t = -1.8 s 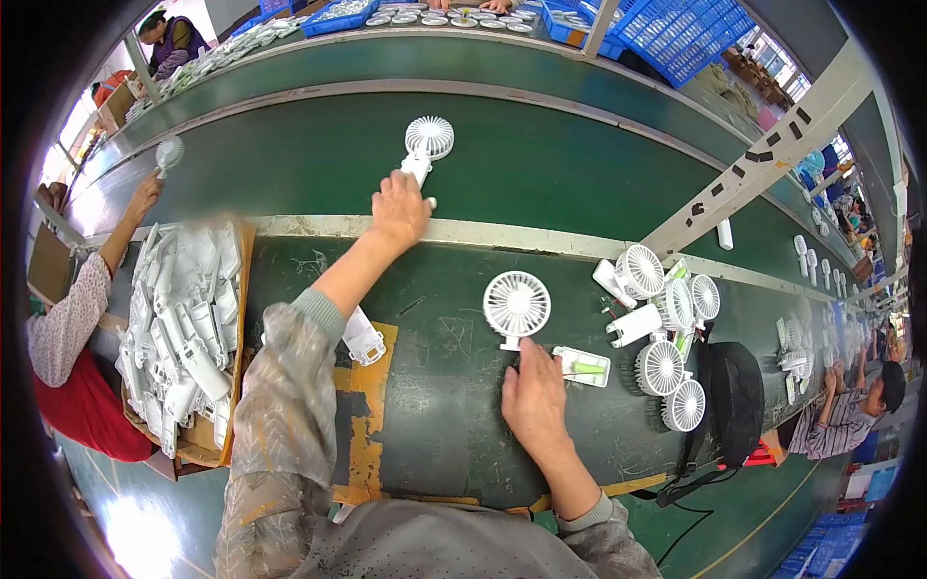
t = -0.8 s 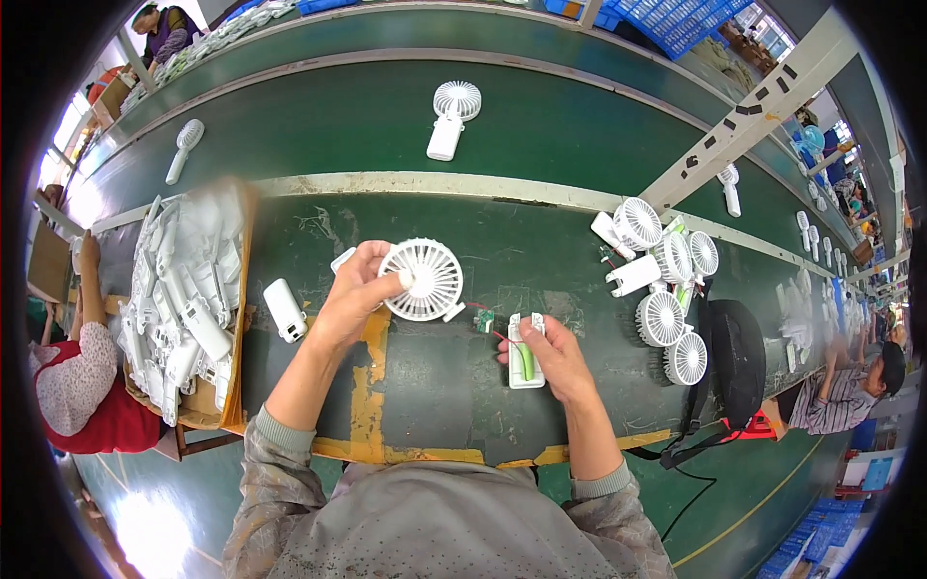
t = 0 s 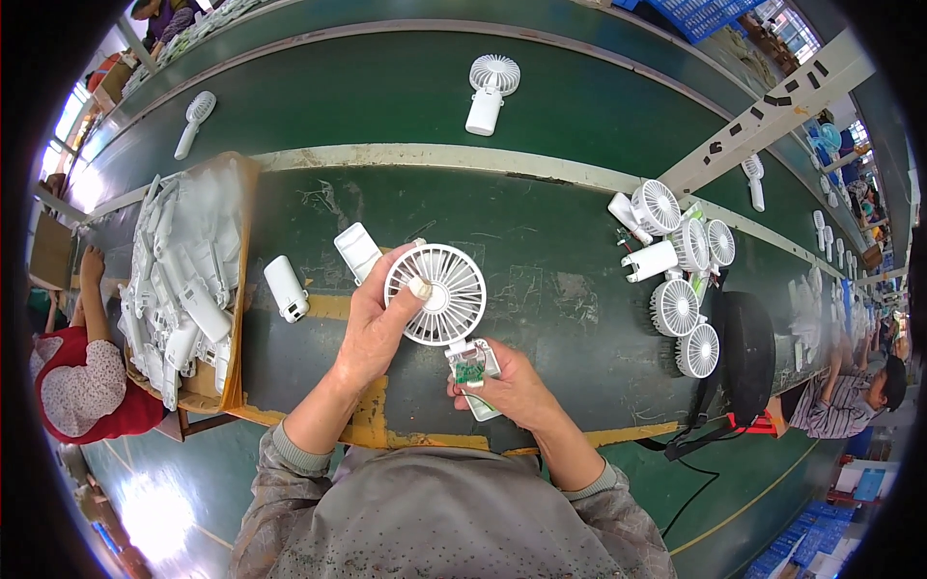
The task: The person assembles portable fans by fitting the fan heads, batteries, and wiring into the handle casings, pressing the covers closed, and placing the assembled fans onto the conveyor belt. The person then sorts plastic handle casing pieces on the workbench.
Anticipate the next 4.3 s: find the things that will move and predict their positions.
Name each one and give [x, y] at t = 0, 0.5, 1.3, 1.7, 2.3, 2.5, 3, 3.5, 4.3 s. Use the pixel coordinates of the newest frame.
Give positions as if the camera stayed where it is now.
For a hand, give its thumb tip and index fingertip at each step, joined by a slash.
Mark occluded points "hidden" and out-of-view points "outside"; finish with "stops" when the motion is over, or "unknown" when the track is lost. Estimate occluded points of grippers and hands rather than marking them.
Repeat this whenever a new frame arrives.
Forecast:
round white fan head: [436, 294] [440, 301] [458, 276] [455, 276] [452, 276] stops
white handle casing with green battery: [479, 382] [474, 384] [474, 359] stops
left hand: [419, 284]/[422, 251] [425, 289]/[425, 258] [443, 342]/[446, 328] [440, 342]/[442, 335] [444, 343]/[441, 336] [446, 342]/[452, 325] [442, 355]/[458, 331] [445, 358]/[465, 332] [446, 341]/[459, 327]
right hand: [455, 379]/[452, 358] [461, 366]/[453, 360] [476, 329]/[458, 329] [488, 316]/[459, 325] [480, 325]/[459, 328] [478, 327]/[458, 329] [462, 346]/[452, 326] stops

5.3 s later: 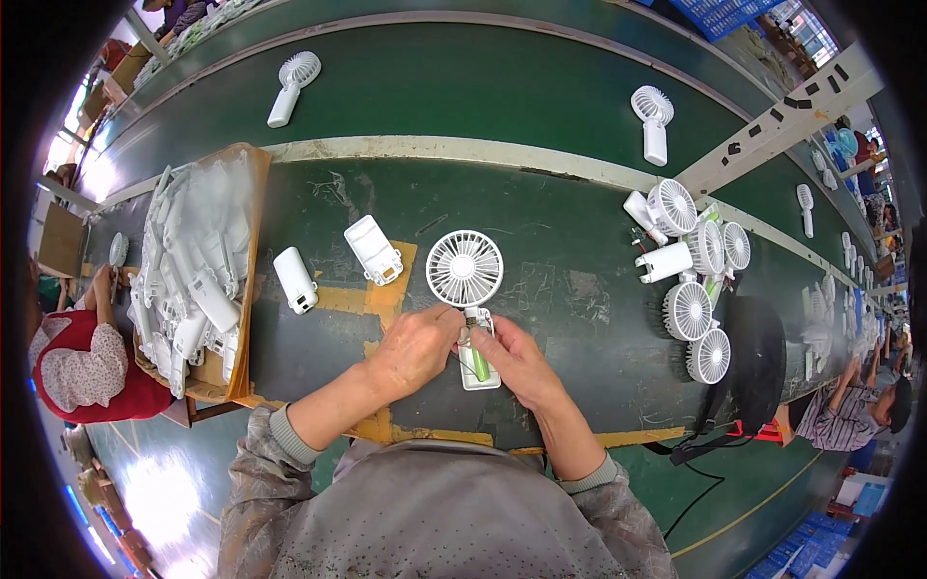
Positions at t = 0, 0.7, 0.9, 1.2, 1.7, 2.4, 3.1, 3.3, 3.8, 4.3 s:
round white fan head: [465, 268] [462, 260] [413, 264] [388, 313] [394, 312] [462, 266] [503, 250] [505, 250] [501, 250] [496, 256]
white handle casing with green battery: [478, 355] [455, 348] [411, 364] [413, 396] [419, 396] [457, 351] [499, 331] [511, 335] [521, 322] [500, 331]
white handle cover: [372, 249] [372, 249] [372, 249] [372, 249] [406, 262] [413, 322] [441, 331] [462, 338] [470, 338] [471, 340]
left hand: [450, 335]/[447, 333] [461, 347]/[462, 337] [460, 354]/[466, 337] [408, 308]/[424, 274] [383, 285]/[387, 278] [394, 341]/[382, 324] [438, 369]/[413, 325] [452, 378]/[427, 325] [460, 378]/[431, 330] [466, 386]/[437, 337]
right hand: [475, 332]/[463, 325] [479, 315]/[465, 313] [481, 314]/[470, 311] [490, 312]/[478, 311] [493, 311]/[479, 305] [482, 314]/[469, 311] [481, 325]/[465, 307] [478, 338]/[461, 307] [473, 347]/[457, 304] [454, 336]/[454, 310]

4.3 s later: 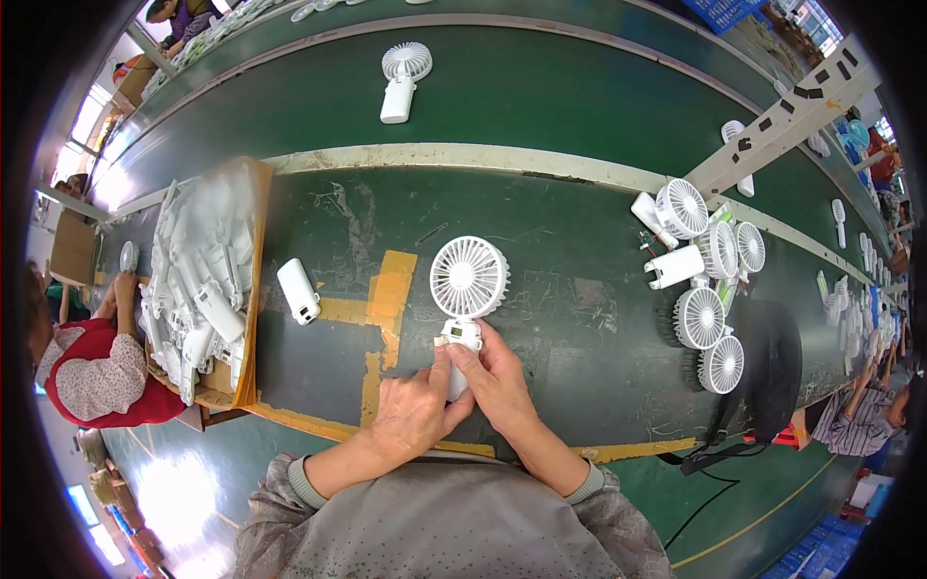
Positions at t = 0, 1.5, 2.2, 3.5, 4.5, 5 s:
round white fan head: [469, 276] [347, 69] [360, 66] stops
white handle casing with green battery: [461, 362] [334, 101] [338, 111] stops
white handle cover: [458, 358] [334, 102] [338, 111] stops
round white fan head: [681, 208] [678, 203] [452, 285] [422, 303] [457, 277] [461, 276]
white handle casing with green battery: [675, 266] [675, 266] [536, 256] [471, 384] [476, 369] [477, 364]
left hand: [467, 397]/[438, 348] [343, 122]/[323, 105] [450, 305]/[446, 239] [429, 300]/[420, 251] [461, 339]/[466, 314] [448, 338]/[449, 329]
right hand: [453, 347]/[455, 321] [660, 206]/[701, 199] [519, 291]/[490, 247] [452, 364]/[451, 359] [474, 331]/[463, 337] [479, 328]/[463, 328]

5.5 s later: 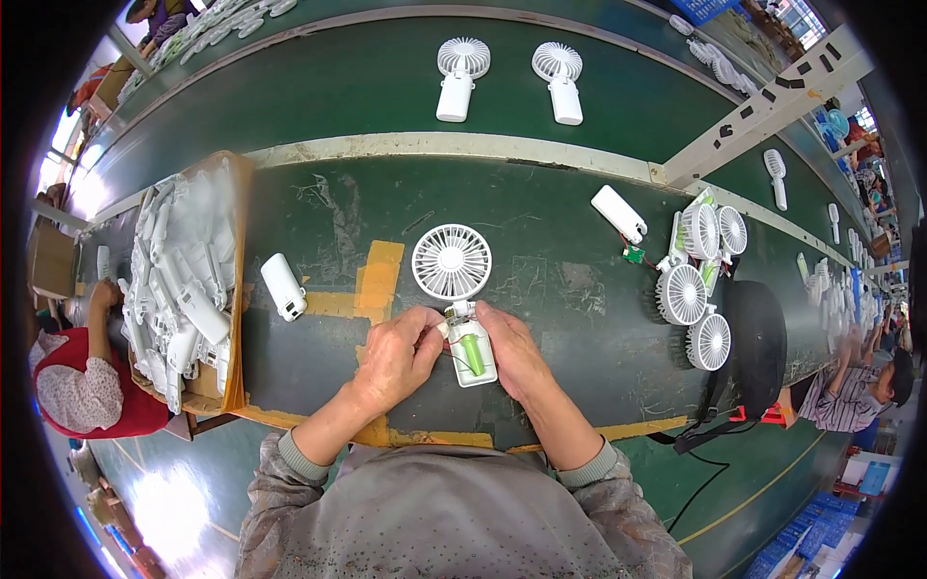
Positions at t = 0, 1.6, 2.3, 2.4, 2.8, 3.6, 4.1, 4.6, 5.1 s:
round white fan head: [450, 262] [440, 252] [439, 265] [440, 266] [443, 262] [432, 268] [465, 263] [482, 256] [486, 254]
white handle cover: [284, 287] [284, 287] [284, 287] [284, 287] [284, 287] [326, 288] [375, 318] [389, 326] [457, 339]
left hand: [439, 333]/[437, 327] [440, 346]/[462, 321] [435, 345]/[443, 334] [442, 347]/[447, 337] [451, 351]/[454, 336] [346, 325]/[338, 289] [349, 335]/[367, 290] [387, 363]/[365, 323] [450, 376]/[421, 321]
right hand: [481, 302]/[456, 313] [459, 338]/[450, 314] [468, 310]/[456, 316] [468, 311]/[456, 315] [470, 311]/[457, 311] [474, 310]/[460, 308] [472, 310]/[457, 309] [472, 316]/[453, 309] [470, 345]/[450, 305]

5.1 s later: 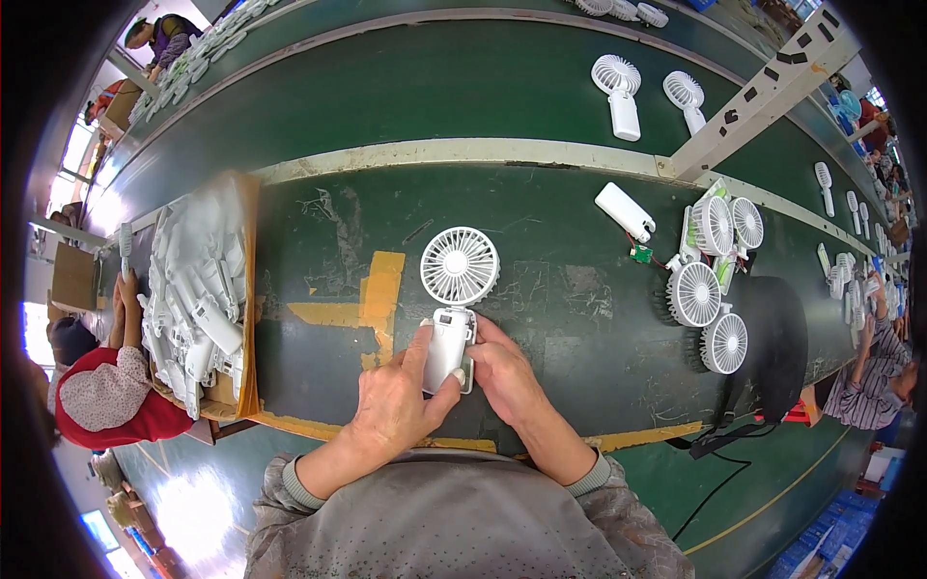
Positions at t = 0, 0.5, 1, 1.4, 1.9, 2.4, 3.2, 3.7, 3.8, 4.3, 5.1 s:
round white fan head: [459, 266] [452, 264] [445, 269] [441, 271] [476, 214] [419, 52] [575, 57] stops
white handle casing with green battery: [463, 360] [458, 354] [445, 355] [423, 362] [430, 304] [405, 86] [406, 97] stops
white handle cover: [446, 349] [448, 350] [448, 353] [437, 359] [434, 305] [405, 87] [406, 97] stops
round white fan head: [694, 292] [694, 292] [694, 292] [694, 292] [694, 292] [694, 292] [437, 268] [386, 286] [383, 301] [428, 318] [464, 276]
white handle casing with green battery: [624, 211] [624, 211] [624, 211] [624, 211] [624, 211] [586, 206] [510, 333] [524, 357] [519, 361] [500, 390] [480, 366]
left hand: [452, 383]/[422, 329] [456, 385]/[424, 335] [464, 388]/[432, 338] [464, 376]/[458, 367] [441, 315]/[449, 313] [424, 125]/[404, 96] [440, 288]/[435, 219] [402, 303]/[390, 247] [399, 313]/[391, 242] [440, 325]/[441, 256] [455, 353]/[458, 332]
right hand: [472, 352]/[453, 312] [463, 360]/[447, 312] [453, 339]/[451, 318] [465, 342]/[456, 312] [487, 299]/[491, 273] [569, 228]/[604, 204] [502, 353]/[523, 306] [521, 315]/[496, 315] [508, 317]/[486, 330] [467, 383]/[466, 365] [467, 333]/[458, 330]

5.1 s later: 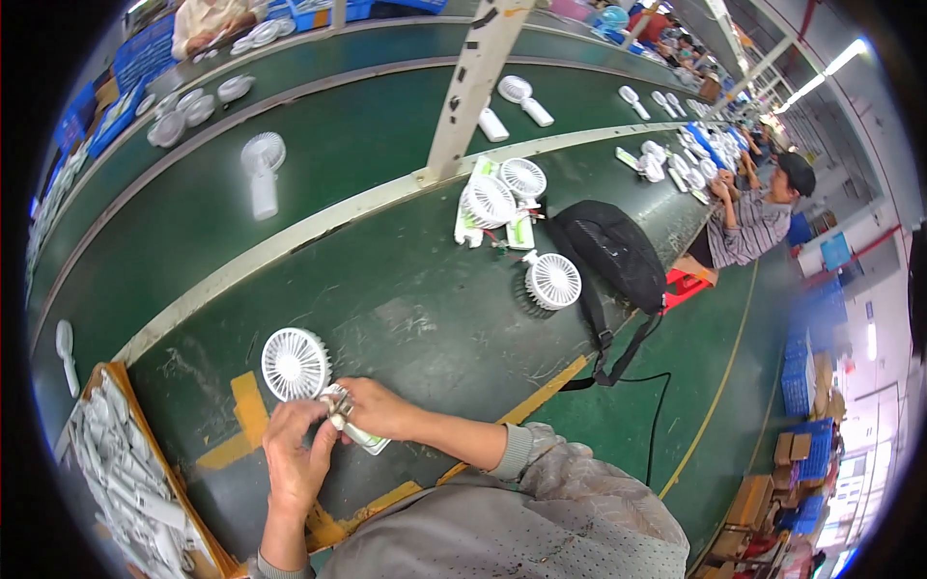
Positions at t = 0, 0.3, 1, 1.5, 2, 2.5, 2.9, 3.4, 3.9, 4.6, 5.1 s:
round white fan head: [295, 363] [308, 350] [298, 352] [298, 353] [300, 353] [297, 355] [299, 357] [302, 354] hidden hidden [300, 361]
white handle casing with green battery: [358, 427] [358, 418] [359, 411] [358, 414] [358, 417] [357, 418] [358, 418] [364, 419] [373, 419] [383, 419] [363, 412]
left hand: [330, 427]/[321, 410] [320, 407]/[316, 398] [326, 412]/[323, 400] [327, 413]/[325, 408] [330, 411]/[326, 408] [332, 418]/[330, 393] [338, 426]/[340, 397] [351, 419]/[350, 399] [437, 264]/[435, 265] [427, 236]/[431, 227] [341, 430]/[342, 412]
right hand: [335, 407]/[328, 408] [330, 387]/[320, 392] [349, 378]/[337, 390] [350, 366]/[338, 386] [350, 377]/[336, 387] [350, 383]/[337, 390] [350, 410]/[331, 396] [354, 404]/[338, 391] [358, 383]/[348, 365] [351, 384]/[341, 373] [348, 381]/[340, 386]

